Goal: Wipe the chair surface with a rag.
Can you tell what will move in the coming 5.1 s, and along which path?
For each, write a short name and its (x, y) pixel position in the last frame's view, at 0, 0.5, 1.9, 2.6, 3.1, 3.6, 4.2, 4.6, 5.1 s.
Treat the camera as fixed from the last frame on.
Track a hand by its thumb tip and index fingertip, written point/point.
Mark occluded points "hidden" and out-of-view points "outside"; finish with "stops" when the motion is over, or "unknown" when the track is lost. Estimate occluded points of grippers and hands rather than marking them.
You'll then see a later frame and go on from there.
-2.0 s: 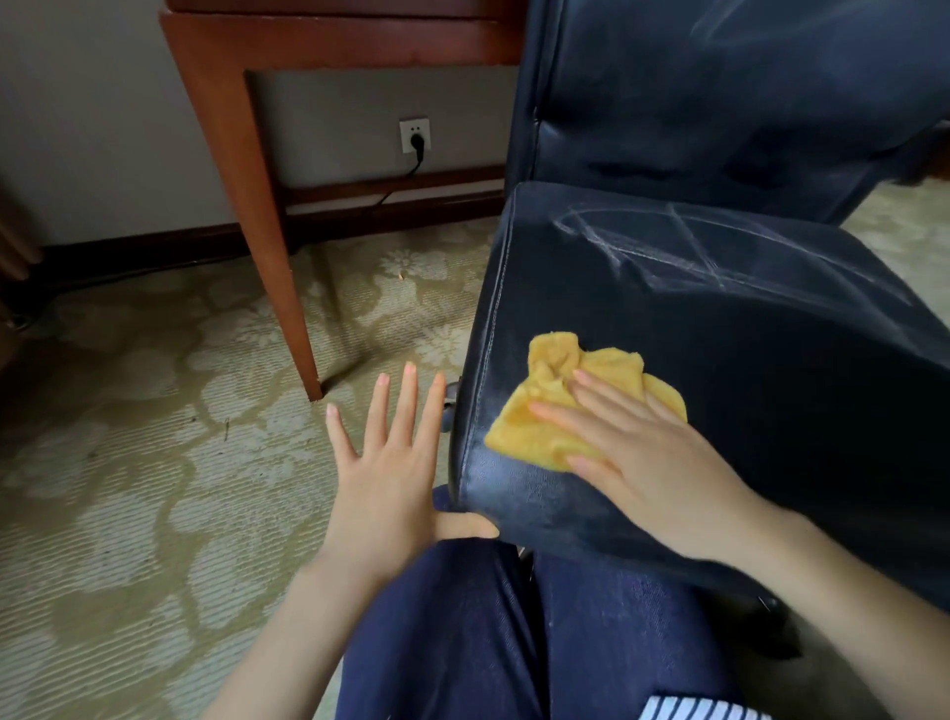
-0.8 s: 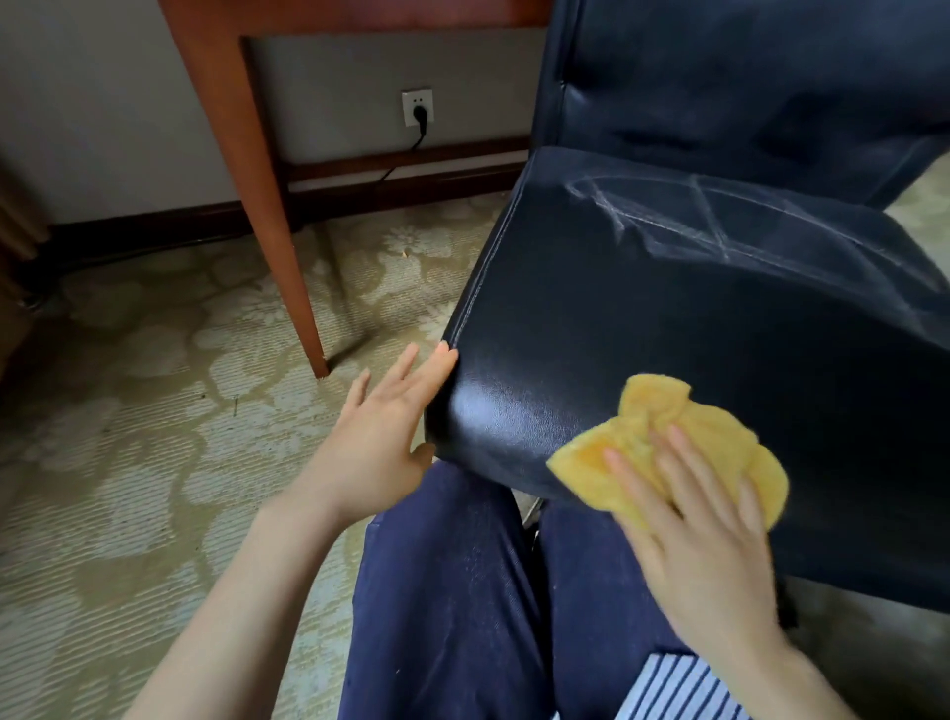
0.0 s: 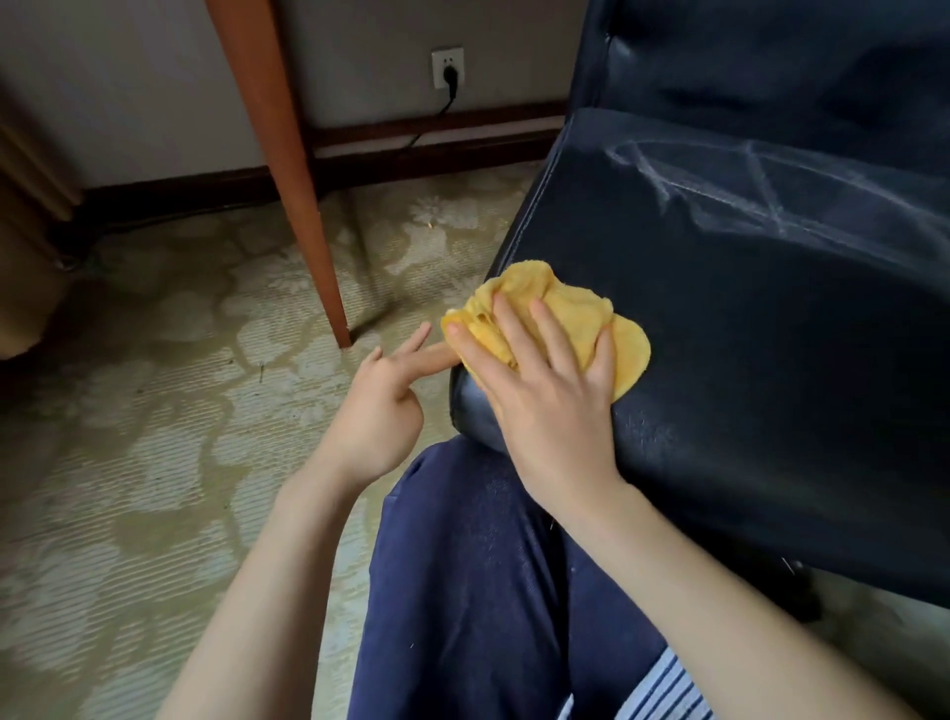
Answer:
yellow cleaning rag: (546, 324) (575, 442) (589, 358) (810, 507) (941, 352) outside (908, 470) outside (904, 354)
black leather swivel chair: (757, 260) (803, 277) (799, 268) (816, 266) (816, 260) (829, 264) (852, 265) (845, 254) (840, 244)
left hand: (382, 410)/(489, 334) (410, 407)/(468, 354) (501, 347)/(514, 277) (636, 414)/(597, 325) (645, 418)/(583, 329) (705, 385)/(644, 301) (809, 387)/(759, 302) (833, 335)/(818, 262) (774, 305)/(771, 245)
right hand: (502, 383)/(461, 326) (564, 480)/(504, 458) (542, 423)/(513, 374) (755, 569)/(722, 480) (940, 343)/(913, 324) outside/(934, 417) (903, 483)/(886, 423) outside (825, 367)/(828, 319)

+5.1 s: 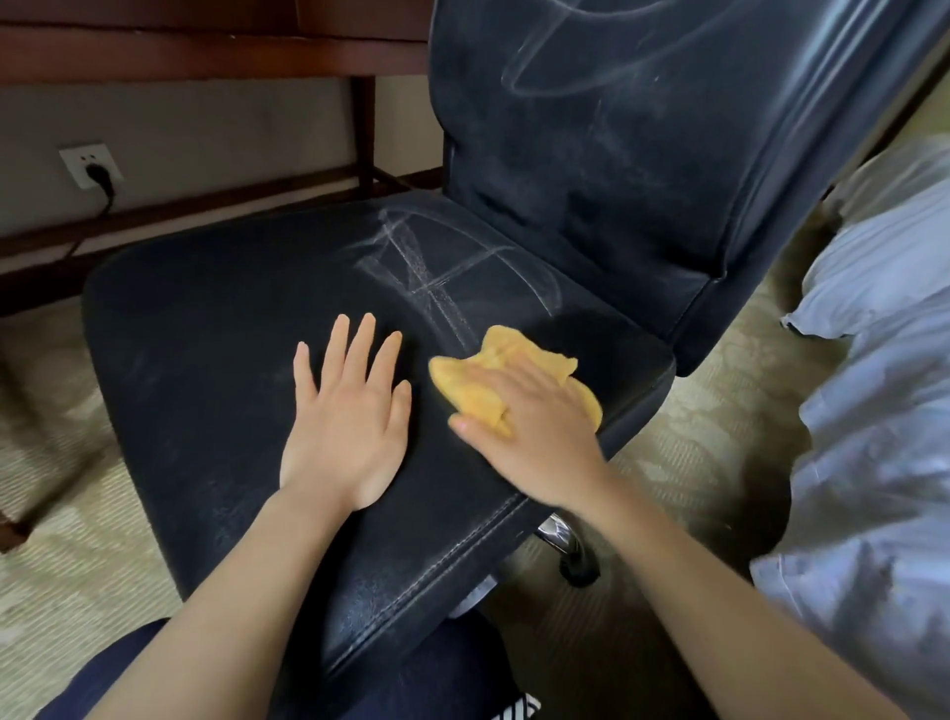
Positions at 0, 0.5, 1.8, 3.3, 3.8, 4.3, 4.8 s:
yellow cleaning rag: (508, 382) (551, 394) (549, 413) (546, 463) (673, 382) (503, 548) (489, 530)
left hand: (400, 376)/(392, 320) (397, 379)/(390, 321) (396, 377)/(387, 322) (387, 375)/(376, 328) stops
right hand: (456, 415)/(461, 365) (527, 426)/(520, 378) (518, 442)/(513, 392) (520, 485)/(523, 429) (669, 385)/(686, 371) (460, 579)/(491, 515) (463, 575)/(461, 525)

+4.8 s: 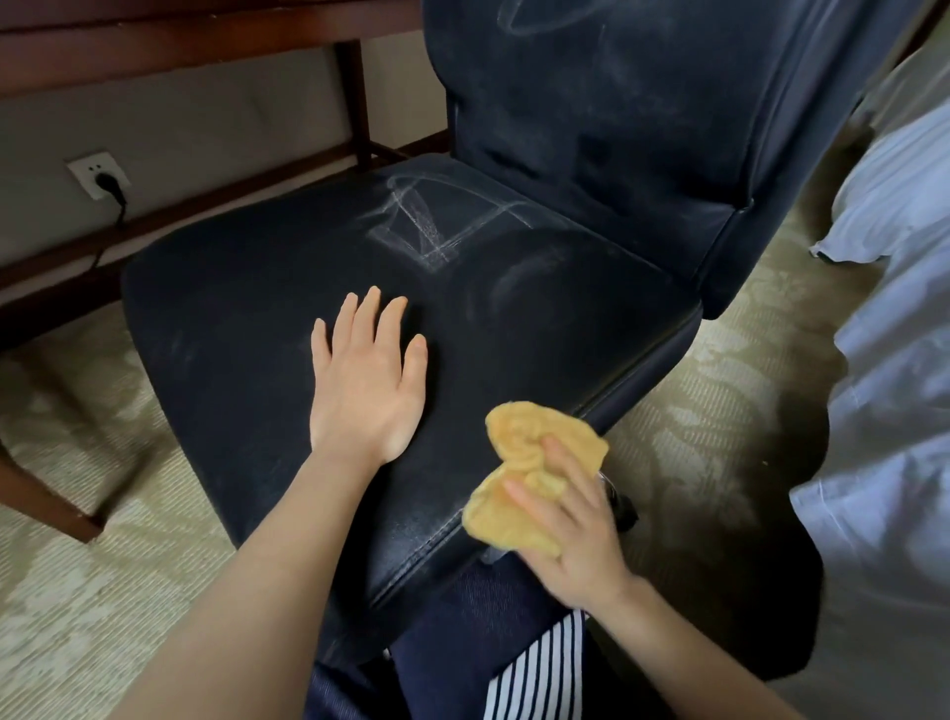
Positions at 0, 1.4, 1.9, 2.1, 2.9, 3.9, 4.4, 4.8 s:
yellow cleaning rag: (528, 472) (553, 430) (609, 260) (591, 236) (430, 285) (522, 204) (521, 315) (541, 256)
black leather swivel chair: (463, 275) (464, 273) (463, 260) (461, 250) (446, 248) (429, 244) (435, 252) (437, 254)
left hand: (410, 334)/(396, 293) (452, 345)/(430, 299) (491, 338)/(463, 298) (522, 334)/(478, 294) (341, 256)/(322, 228) (346, 261)/(322, 234) (342, 269)/(321, 242) (342, 269)/(321, 243)
right hand: (508, 516)/(501, 470) (550, 457)/(522, 413) (600, 270)/(594, 251) (574, 244)/(570, 220) (424, 314)/(401, 284) (509, 211)/(509, 191) (522, 351)/(491, 314) unknown

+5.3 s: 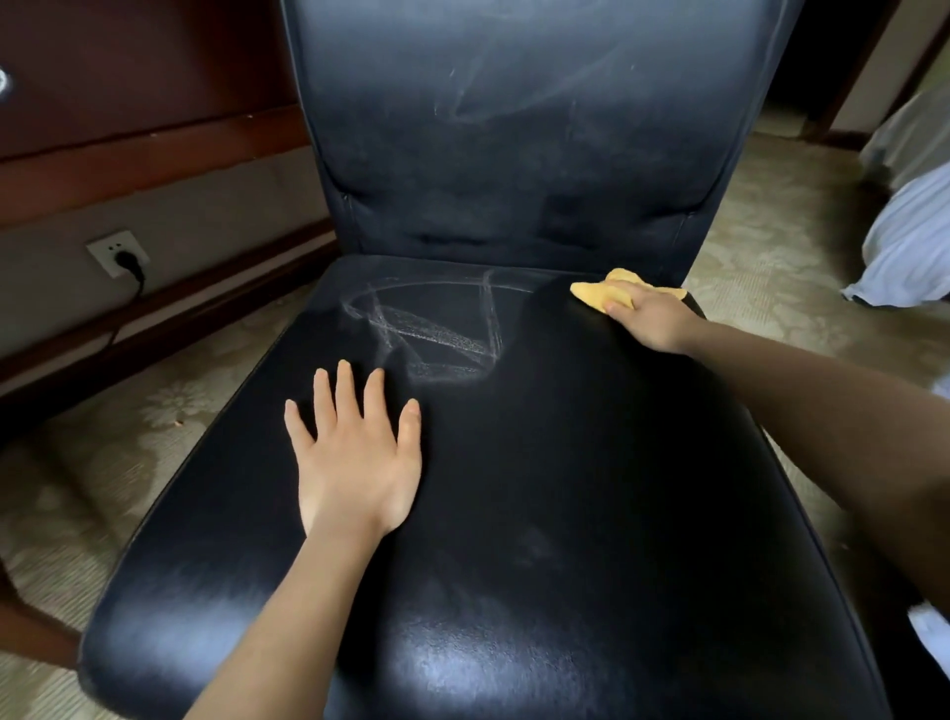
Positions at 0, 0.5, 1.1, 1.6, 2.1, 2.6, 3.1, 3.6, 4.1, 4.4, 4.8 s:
yellow cleaning rag: (619, 292) (490, 320) (547, 417) (535, 308) (378, 432) (585, 515) (521, 331) (412, 379) (411, 433) (374, 317) (347, 315)
black leather swivel chair: (497, 371) (492, 365) (501, 363) (470, 367) (447, 388) (439, 385) (395, 395) (383, 405) (390, 397) (386, 378) (386, 374)
left hand: (405, 402)/(371, 361) (394, 404)/(366, 358) (418, 407)/(364, 380) (500, 432)/(411, 412) (292, 480)/(304, 439) (276, 413)/(253, 376) (315, 463)/(278, 397) (321, 485)/(276, 421) (318, 485)/(279, 425) (322, 477)/(289, 424) (319, 470)/(285, 416)
right hand: (607, 301)/(605, 279) (479, 339)/(463, 323) (541, 437)/(503, 402) (511, 321)/(504, 297) (362, 478)/(320, 438) (587, 568)/(531, 521) (501, 349)/(486, 320) (405, 410)/(375, 370) (424, 464)/(374, 446) (374, 336)/(340, 327) (337, 333)/(305, 325)

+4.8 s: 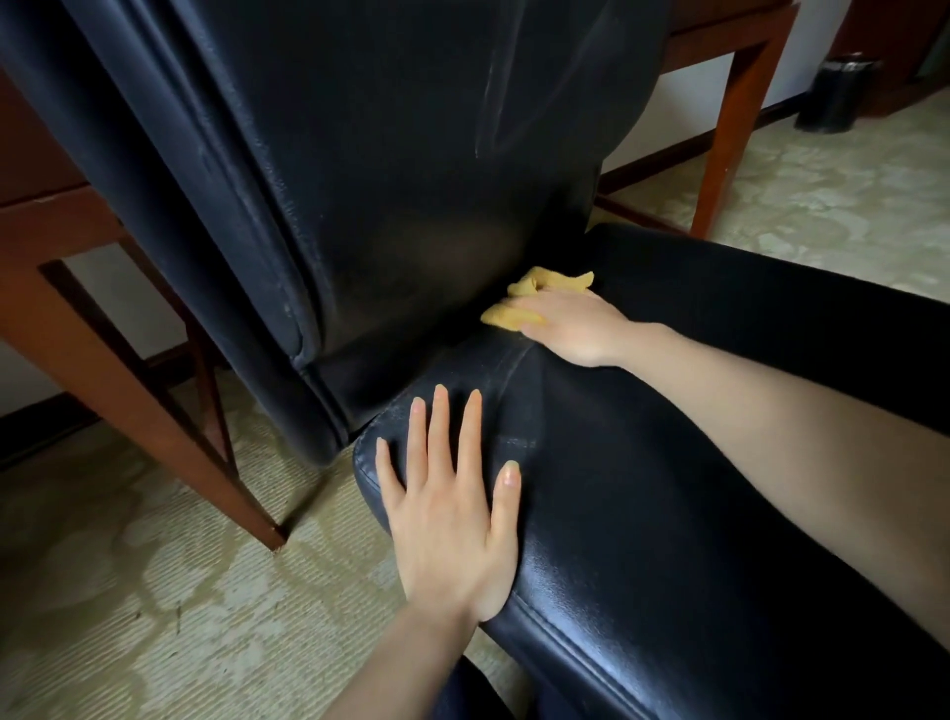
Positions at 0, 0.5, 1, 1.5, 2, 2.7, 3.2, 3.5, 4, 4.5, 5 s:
yellow cleaning rag: (531, 298) (617, 480) (725, 196) (629, 334) (582, 378) (549, 300) (484, 402) (560, 510) (499, 344) (481, 351) (437, 425)
black leather swivel chair: (579, 371) (588, 382) (599, 378) (595, 380) (586, 373) (574, 368) (572, 372) (585, 381) (544, 377) (538, 374) (553, 377)
left hand: (501, 456)/(471, 392) (495, 458)/(456, 384) (497, 459)/(458, 387) (499, 459)/(465, 390) (494, 455)/(460, 394) (494, 460)/(461, 397) (474, 453)/(427, 388) (442, 516)/(351, 453) (489, 608)/(344, 467) (506, 596)/(348, 470) (505, 603)/(351, 468)
right hand: (520, 316)/(489, 302) (609, 515)/(542, 414) (694, 98)/outside (628, 348)/(599, 294) (586, 421)/(553, 376) (528, 317)/(513, 292) (486, 441)/(449, 404) (594, 570)/(527, 525) (462, 360)/(462, 328) (445, 367)/(445, 334) (443, 460)/(398, 418)

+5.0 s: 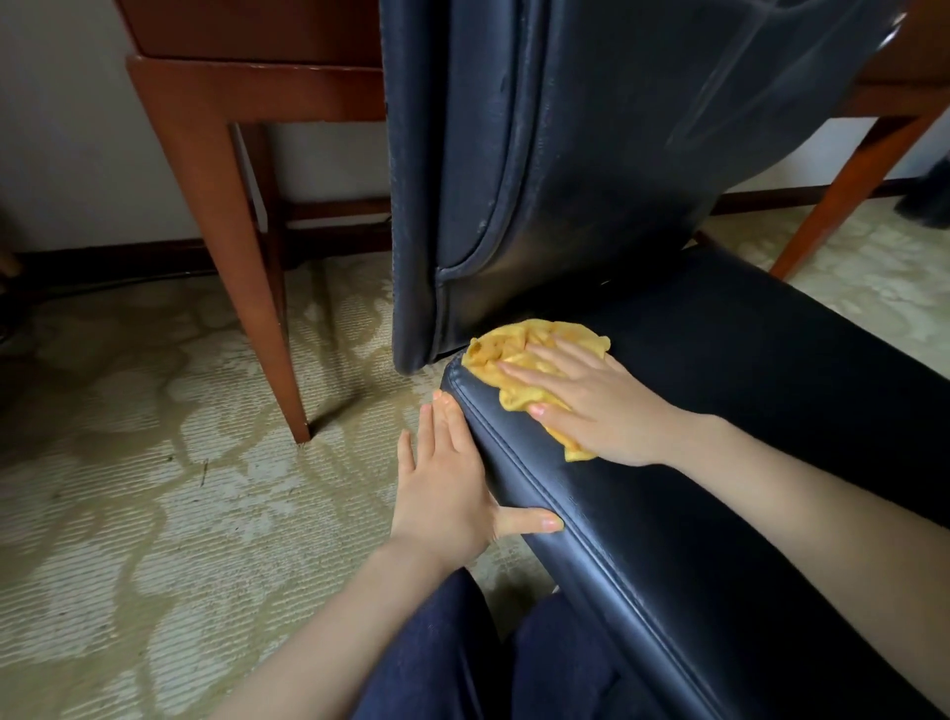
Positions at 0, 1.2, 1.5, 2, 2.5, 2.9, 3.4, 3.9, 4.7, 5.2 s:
yellow cleaning rag: (531, 371) (556, 355) (519, 348) (544, 450) (588, 480) (517, 349) (490, 425) (606, 611) (515, 475) (546, 517)
black leather swivel chair: (661, 359) (654, 353) (650, 350) (678, 367) (686, 365) (660, 354) (671, 363) (681, 372) (678, 368) (700, 393)
left hand: (566, 527)/(445, 383) (560, 520)/(446, 379) (557, 515)/(449, 375) (545, 512)/(479, 390) (463, 501)/(450, 369) (430, 490)/(448, 373) (365, 457)/(426, 412) (409, 404)/(461, 330) (434, 392)/(458, 329) (555, 436)/(515, 370)
right hand: (529, 402)/(499, 354) (540, 359)/(523, 323) (503, 342)/(485, 317) (543, 485)/(500, 445) (590, 499)/(539, 464) (498, 331)/(487, 312) (476, 476)/(450, 452) (623, 682)/(611, 683) (499, 522)/(492, 523) unknown

